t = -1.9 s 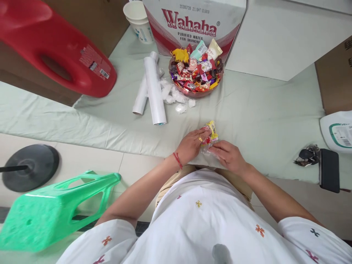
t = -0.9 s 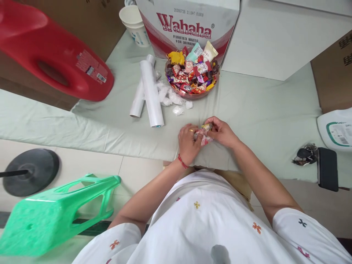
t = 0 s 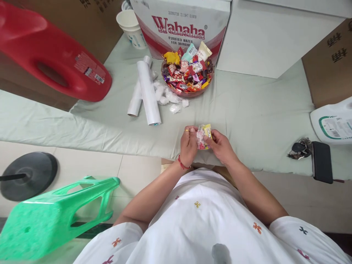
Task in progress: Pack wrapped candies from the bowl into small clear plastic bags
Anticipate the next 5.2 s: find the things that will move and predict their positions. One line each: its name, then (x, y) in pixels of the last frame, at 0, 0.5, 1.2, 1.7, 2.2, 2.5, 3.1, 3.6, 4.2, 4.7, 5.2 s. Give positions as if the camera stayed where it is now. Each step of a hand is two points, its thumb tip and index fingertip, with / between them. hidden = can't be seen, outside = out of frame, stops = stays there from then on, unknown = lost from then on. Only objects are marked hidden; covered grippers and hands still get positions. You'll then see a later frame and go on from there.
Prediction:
yellow and pink candy packet in clear plastic: (204, 137) (199, 141) (208, 134) (250, 154) hidden hidden hidden hidden hidden hidden hidden
small clear plastic bag: (175, 109) (175, 109) (175, 109) (175, 109) (175, 109) (175, 109) (208, 143) (207, 146) (208, 145) (206, 141) (203, 141)
left hand: (191, 127)/(197, 130) (198, 129)/(196, 136) (209, 136)/(205, 141) (198, 141)/(199, 140) (198, 146)/(202, 144) (179, 122)/(180, 119) (204, 138)/(198, 140) (203, 139)/(196, 141) (204, 137)/(197, 138) (190, 131)/(181, 132) (189, 133)/(181, 133)
right hand: (204, 136)/(205, 134) (215, 138)/(212, 125) (212, 136)/(211, 133) (250, 156)/(247, 147) unknown

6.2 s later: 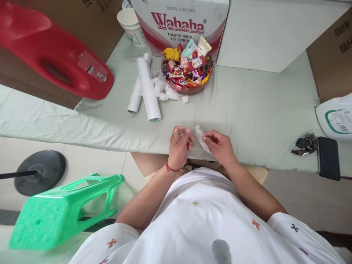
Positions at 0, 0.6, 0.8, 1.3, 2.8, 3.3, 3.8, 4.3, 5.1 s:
small clear plastic bag: (202, 139) (206, 143) (207, 144) (207, 140) (211, 130) (213, 125) (211, 124) (209, 125) (209, 129)
left hand: (193, 129)/(188, 133) (205, 138)/(203, 138) (207, 135)/(205, 138) (201, 129)/(202, 135) (193, 124)/(194, 129) (187, 117)/(185, 123) (186, 116)/(186, 123) (206, 129)/(206, 141) (196, 137)/(189, 145)
right hand: (203, 137)/(203, 139) (209, 134)/(210, 136) (210, 135)/(210, 137) (215, 132)/(215, 135) (236, 117)/(232, 124) (240, 114)/(234, 120) (217, 126)/(218, 133) (216, 130)/(218, 135) (228, 135)/(231, 137)

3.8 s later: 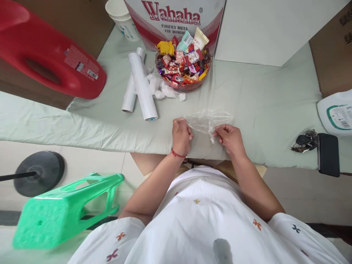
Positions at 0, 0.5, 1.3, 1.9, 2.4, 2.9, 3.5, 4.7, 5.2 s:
small clear plastic bag: (210, 122) (208, 124) (207, 129) (208, 138) (213, 142) (203, 150) (217, 142) (210, 129) (211, 128)
left hand: (183, 115)/(183, 122) (204, 128)/(204, 140) (194, 138)/(186, 145) (182, 135)/(176, 143) (192, 134)/(183, 140) (201, 141)/(189, 147) (197, 142)/(194, 143) (194, 123)/(195, 120) (188, 121)/(190, 123)
right hand: (215, 124)/(217, 132) (214, 129)/(216, 134) (227, 134)/(230, 136) (236, 135)/(240, 135) (242, 144)/(246, 143) (208, 146)/(204, 147) (224, 113)/(226, 117) (211, 104)/(210, 105) (216, 104)/(215, 105)

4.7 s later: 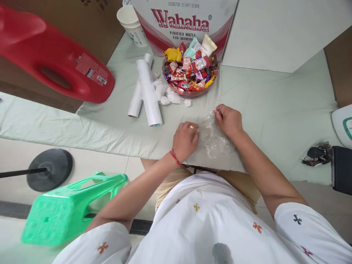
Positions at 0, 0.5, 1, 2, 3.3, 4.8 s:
left hand: (198, 131)/(199, 127) (192, 128)/(195, 129) (198, 130)/(213, 125) (189, 131)/(205, 122) (207, 138)/(207, 119) (205, 134)/(206, 121)
right hand: (217, 111)/(216, 112) (222, 111)/(221, 112) (217, 108)/(216, 108) (224, 166)/(212, 161) (243, 122)/(244, 125) (187, 89)/(193, 84)

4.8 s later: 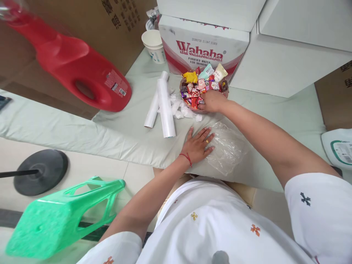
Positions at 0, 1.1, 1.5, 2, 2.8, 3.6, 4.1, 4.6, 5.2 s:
small clear plastic bag: (227, 147) (225, 150) (223, 145) (223, 144) (216, 141) (213, 140) (219, 140) (223, 143) (226, 140)
handful of red and purple wrapped candies: (202, 103) (216, 143) (217, 143) (217, 141) (217, 143) (217, 142) (222, 139) (223, 143) (225, 140)
left hand: (214, 147)/(214, 135) (209, 143)/(213, 131) (209, 142)/(212, 134) (213, 148)/(214, 135) (210, 146)/(214, 137) (198, 136)/(199, 136) (204, 135)/(204, 137) (223, 154)/(220, 145) (218, 151)/(225, 148)
right hand: (200, 106)/(204, 101) (220, 144)/(212, 140) (225, 153)/(220, 150) (225, 151)/(219, 145) (221, 138)/(216, 136) (225, 137)/(217, 132) (211, 156)/(204, 150) (230, 137)/(224, 138) (227, 130)/(222, 132)

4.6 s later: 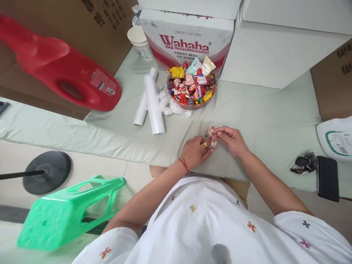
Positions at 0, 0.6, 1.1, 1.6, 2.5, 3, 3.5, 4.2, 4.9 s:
small clear plastic bag: (212, 138) (216, 135) (221, 135) (211, 140) (206, 144) (213, 140) (213, 139) (209, 137) (209, 137)
handful of red and purple wrapped candies: (212, 138) (215, 135) (218, 136) (211, 140) (206, 144) (213, 140) (213, 139) (209, 137) (209, 137)
left hand: (212, 149)/(210, 140) (208, 146)/(216, 143) (209, 147)/(221, 139) (209, 148)/(218, 144) (197, 155)/(203, 154) (212, 135)/(213, 137) (211, 139)/(213, 134) (205, 139)/(209, 137) (209, 146)/(212, 136)
right hand: (217, 131)/(212, 132) (216, 125)/(212, 127) (232, 123)/(232, 121) (213, 133)/(211, 134) (213, 146)/(202, 136) (215, 145)/(209, 139) (224, 137)/(219, 134) (212, 145)/(207, 141) (210, 140)/(207, 140)

